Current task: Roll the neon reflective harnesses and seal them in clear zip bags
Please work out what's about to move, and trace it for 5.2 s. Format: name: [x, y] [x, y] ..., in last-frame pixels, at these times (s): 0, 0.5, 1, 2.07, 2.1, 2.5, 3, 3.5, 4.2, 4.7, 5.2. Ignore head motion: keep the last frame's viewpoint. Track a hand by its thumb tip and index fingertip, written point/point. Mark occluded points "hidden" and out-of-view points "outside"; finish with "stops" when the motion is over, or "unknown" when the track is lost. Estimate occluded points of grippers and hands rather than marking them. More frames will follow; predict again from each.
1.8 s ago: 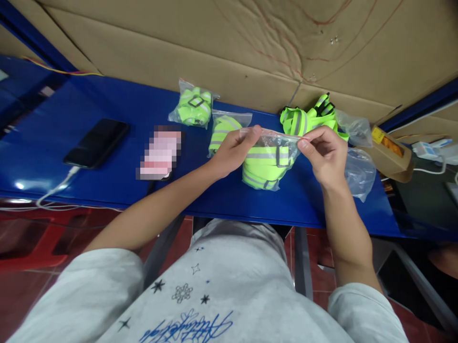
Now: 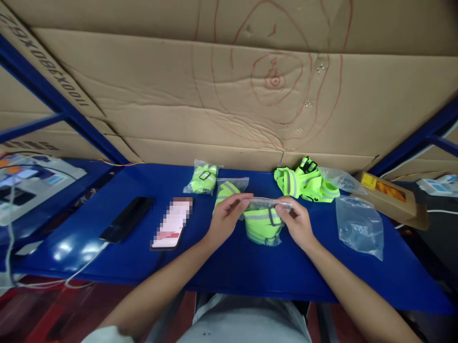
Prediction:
zip bag with rolled neon harness: [263, 222] [264, 211] [257, 208] [256, 220] [257, 219] [253, 214] [256, 215] [257, 216] [255, 211] [256, 206] [258, 207]
left hand: [250, 200]/[252, 197] [245, 196]/[247, 202] [246, 201]/[247, 206] [255, 201]/[256, 206] [255, 200]/[255, 206] [252, 200]/[253, 205] [256, 205]/[258, 211] [256, 206]/[258, 211] [251, 202]/[253, 205] [244, 195]/[252, 195] [242, 193]/[252, 193]
right hand: [275, 205]/[274, 206] [275, 206]/[271, 204] [269, 209]/[264, 211] [269, 180]/[270, 179] [270, 181]/[271, 179] [263, 174]/[269, 184] [263, 173]/[268, 183] [263, 170]/[265, 180] [265, 199]/[257, 199] [260, 192]/[261, 195] [268, 189]/[272, 193]

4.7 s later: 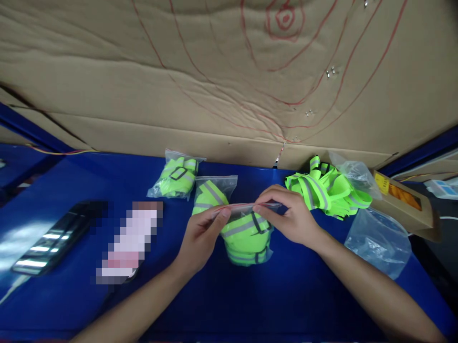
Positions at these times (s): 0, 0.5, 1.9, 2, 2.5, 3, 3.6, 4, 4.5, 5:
zip bag with rolled neon harness: [247, 235] [251, 237] [247, 239] [245, 239] [252, 236] [246, 232] [244, 192] [251, 193] stops
loose neon reflective harness with black buckles: [315, 188] [315, 188] [315, 188] [315, 188] [315, 188] [315, 188] [315, 188] [320, 187] hidden [260, 266]
left hand: [229, 211]/[241, 208] [226, 207]/[242, 204] [222, 199]/[239, 199] [222, 201]/[238, 200] [222, 204]/[237, 198] [224, 203]/[234, 187] [218, 206]/[223, 185] [229, 219]/[245, 199] [270, 227]/[237, 167] unknown
right hand: [254, 209]/[254, 212] [264, 202]/[269, 205] [264, 189]/[265, 199] [272, 181]/[263, 198] [270, 197]/[276, 203] [256, 225]/[243, 205] [252, 164]/[257, 166] [291, 185]/[296, 169] [289, 178]/[278, 172] [262, 188]/[259, 197]

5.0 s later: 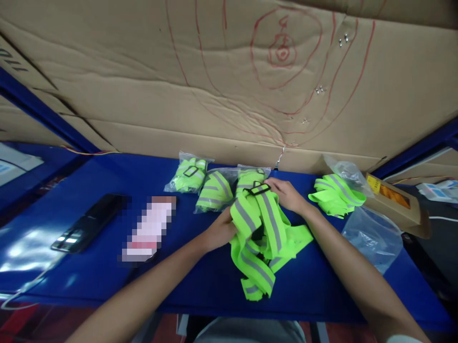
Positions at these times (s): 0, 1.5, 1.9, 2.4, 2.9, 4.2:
loose neon reflective harness with black buckles: [262, 233] [241, 207] [250, 207] [233, 217] [254, 219] [257, 204]
right hand: [264, 183]/[261, 192] [254, 274]/[240, 245] [314, 209]/[300, 198] [265, 242]/[258, 235] [281, 222]/[274, 215] [274, 245]/[273, 229]

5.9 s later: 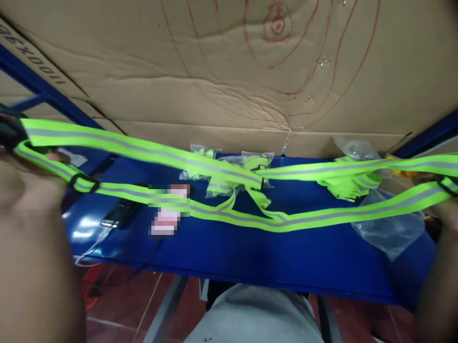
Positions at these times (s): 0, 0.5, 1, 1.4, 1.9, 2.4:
loose neon reflective harness with black buckles: hidden hidden [253, 200] [261, 209] [268, 220] [268, 218]

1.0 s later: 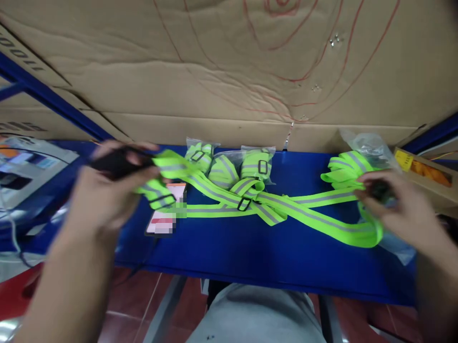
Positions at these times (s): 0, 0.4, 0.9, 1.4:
loose neon reflective harness with black buckles: [254, 200] [261, 207] [270, 221] [270, 219]
left hand: [164, 170]/[136, 164] [236, 212]/[243, 208] [229, 213]/[234, 216] [245, 204]/[245, 209]
right hand: [352, 194]/[356, 183] [276, 212]/[276, 205] [291, 218]/[300, 225] [273, 218]/[276, 199]

